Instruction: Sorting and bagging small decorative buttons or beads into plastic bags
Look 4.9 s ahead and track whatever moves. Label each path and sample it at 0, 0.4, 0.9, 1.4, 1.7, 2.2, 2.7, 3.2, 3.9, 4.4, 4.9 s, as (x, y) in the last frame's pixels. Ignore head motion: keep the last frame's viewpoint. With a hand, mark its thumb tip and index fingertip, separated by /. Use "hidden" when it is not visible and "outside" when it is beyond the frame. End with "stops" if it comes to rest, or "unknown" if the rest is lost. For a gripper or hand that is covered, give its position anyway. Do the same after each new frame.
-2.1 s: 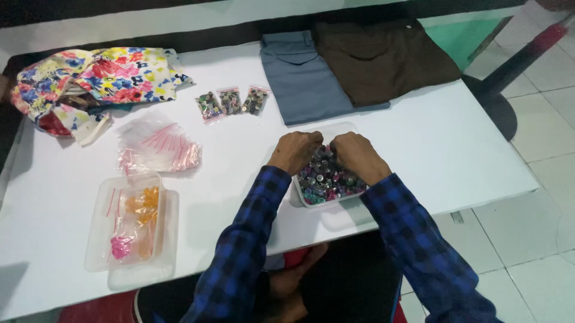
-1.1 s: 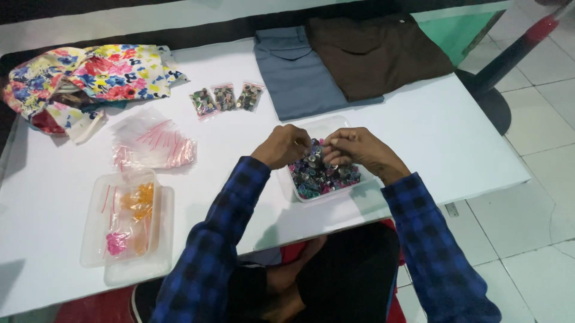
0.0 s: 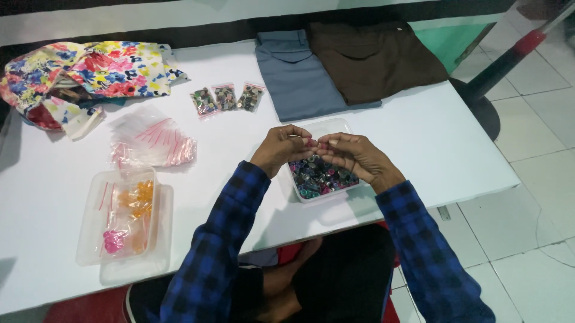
small pink buttons: (317, 144) (323, 148) (309, 144) (245, 185) (245, 190) (251, 187) (249, 187) (251, 188) (253, 188) stops
left hand: (309, 140)/(311, 136) (309, 142)/(311, 138) (309, 145)/(306, 138) (240, 188)/(240, 185) (245, 191)/(243, 186) (248, 195)/(241, 186) (247, 192)/(244, 188) (247, 194)/(246, 187) (284, 179)/(286, 171) (312, 161)/(325, 144) (310, 154)/(322, 136)
right hand: (330, 141)/(320, 139) (335, 132)/(320, 140) (310, 148)/(309, 138) (249, 185)/(244, 180) (249, 191)/(245, 183) (254, 194)/(266, 172) (251, 194)/(255, 176) (252, 194)/(253, 179) (328, 154)/(319, 146) (336, 138)/(332, 137) (334, 143)/(322, 152)

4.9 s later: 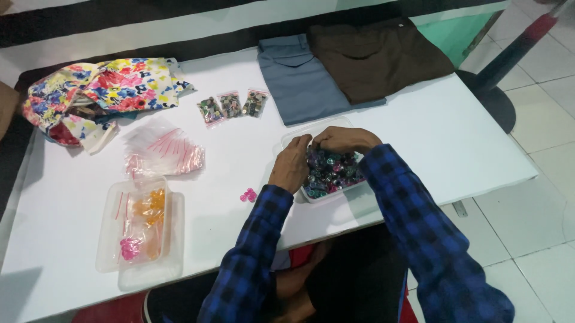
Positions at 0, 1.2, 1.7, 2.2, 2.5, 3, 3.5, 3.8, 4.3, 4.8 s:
left hand: (300, 159)/(311, 139) (311, 155)/(316, 153) (311, 148)/(316, 143) (313, 149)/(317, 143) (319, 149)/(321, 141) (321, 149)/(323, 142) (318, 149)/(319, 143) (317, 148)/(319, 142) stops
right hand: (324, 146)/(313, 156) (334, 156)/(331, 155) (333, 146)/(330, 147) (327, 147)/(328, 143) (320, 141)/(317, 146) (325, 139)/(323, 149) (330, 146)/(329, 137) (333, 155)/(332, 152) (330, 155)/(329, 151) (328, 142)/(324, 136)

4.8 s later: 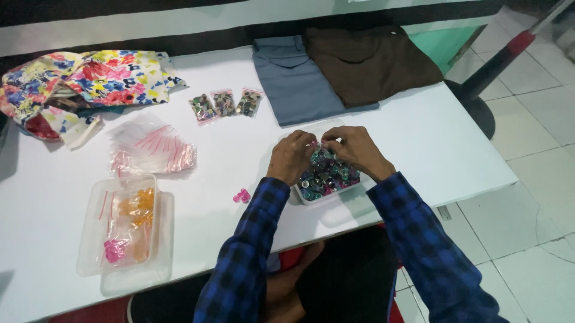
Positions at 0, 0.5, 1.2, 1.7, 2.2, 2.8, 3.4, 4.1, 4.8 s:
small clear zip bag: hidden hidden hidden hidden hidden hidden (159, 146) (175, 142) (232, 194)
left hand: (315, 146)/(316, 140) (259, 185)/(256, 178) (236, 215)/(230, 202) (234, 212)/(229, 197) (216, 209)/(210, 197) (202, 175)/(175, 160) (192, 176)/(174, 159) (199, 167)/(177, 158) (231, 206)/(203, 202)
right hand: (325, 143)/(321, 137) (271, 183)/(267, 177) (245, 212)/(248, 195) (239, 212)/(242, 191) (236, 201)/(243, 184) (161, 135)/(157, 113) (160, 139)/(156, 136) (187, 134)/(188, 126) (252, 192)/(252, 190)

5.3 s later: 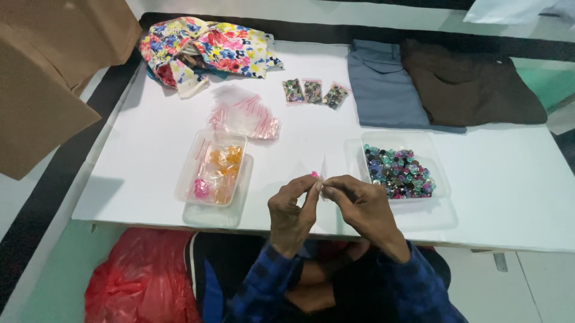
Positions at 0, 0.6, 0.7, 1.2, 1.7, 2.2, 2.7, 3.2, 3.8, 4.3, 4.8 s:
small pink buttons: (314, 174) (314, 174) (314, 174) (314, 174) (314, 174) (314, 174) (314, 174) (310, 181) (305, 178) (308, 180) (302, 181)
small clear zip bag: (322, 179) (322, 189) (327, 185) (327, 212) (319, 242) (316, 243) (295, 233) (284, 197) (299, 180) (288, 179) (291, 180)
left hand: (321, 183)/(323, 183) (310, 184)/(316, 181) (319, 186)/(326, 171) (320, 227)/(320, 223) (307, 239)/(310, 233) (311, 237)/(300, 240) (292, 229)/(293, 227) (280, 200)/(278, 194) (293, 186)/(292, 182) (281, 181)/(277, 176) (282, 182)/(280, 177)
right hand: (328, 189)/(321, 183) (342, 197)/(331, 199) (342, 197)/(333, 198) (341, 226)/(339, 224) (343, 244)/(338, 236) (339, 245)/(325, 239) (307, 241)/(296, 208) (323, 182)/(314, 176) (310, 180)/(301, 169) (321, 187)/(317, 175) (319, 181)/(318, 176)

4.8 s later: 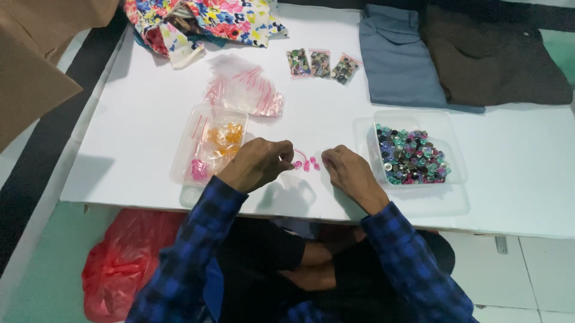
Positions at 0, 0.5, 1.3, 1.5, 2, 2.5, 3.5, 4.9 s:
small pink buttons: (307, 164) (305, 165) (292, 173) (296, 173) (282, 168) (283, 169) (301, 180) (281, 175)
small clear zip bag: (297, 164) (301, 164) (294, 166) (298, 166) (286, 160) (287, 161) (306, 167) (282, 167)
left hand: (287, 166)/(285, 161) (295, 168)/(294, 164) (289, 167)/(286, 162) (293, 167)/(291, 161) (281, 160)/(278, 156) (281, 162)/(279, 156) (310, 170)/(306, 147) (284, 152)/(280, 152)
right hand: (326, 165)/(324, 158) (315, 162)/(308, 153) (318, 164)/(316, 160) (316, 156)/(315, 147) (314, 157)/(312, 147) (309, 156)/(307, 144) (311, 171)/(315, 128) (302, 182)/(302, 155)

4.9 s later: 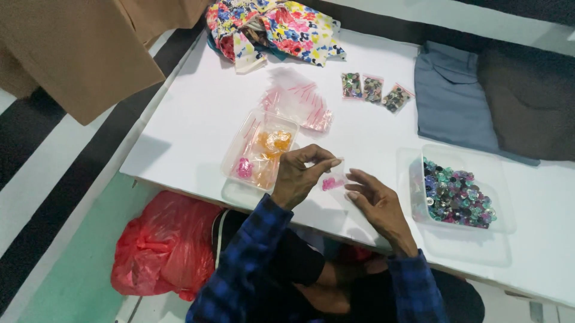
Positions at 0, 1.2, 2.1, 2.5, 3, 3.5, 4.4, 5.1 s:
small pink buttons: (332, 183) (252, 151) (261, 151) stops
small clear zip bag: (333, 176) (258, 148) (265, 148) stops
left hand: (339, 161)/(336, 161) (273, 148)/(281, 141) (254, 154)/(255, 154) (255, 153)/(255, 154) (257, 155)/(256, 151) (289, 150)/(285, 144) (435, 181)/(447, 171) (456, 179)/(461, 173)
right hand: (348, 194)/(351, 168) (274, 172)/(274, 162) (278, 170)/(272, 162) (277, 170)/(274, 159) (280, 169)/(275, 155) (336, 168)/(337, 155) (474, 178)/(467, 172) (475, 172)/(466, 165)

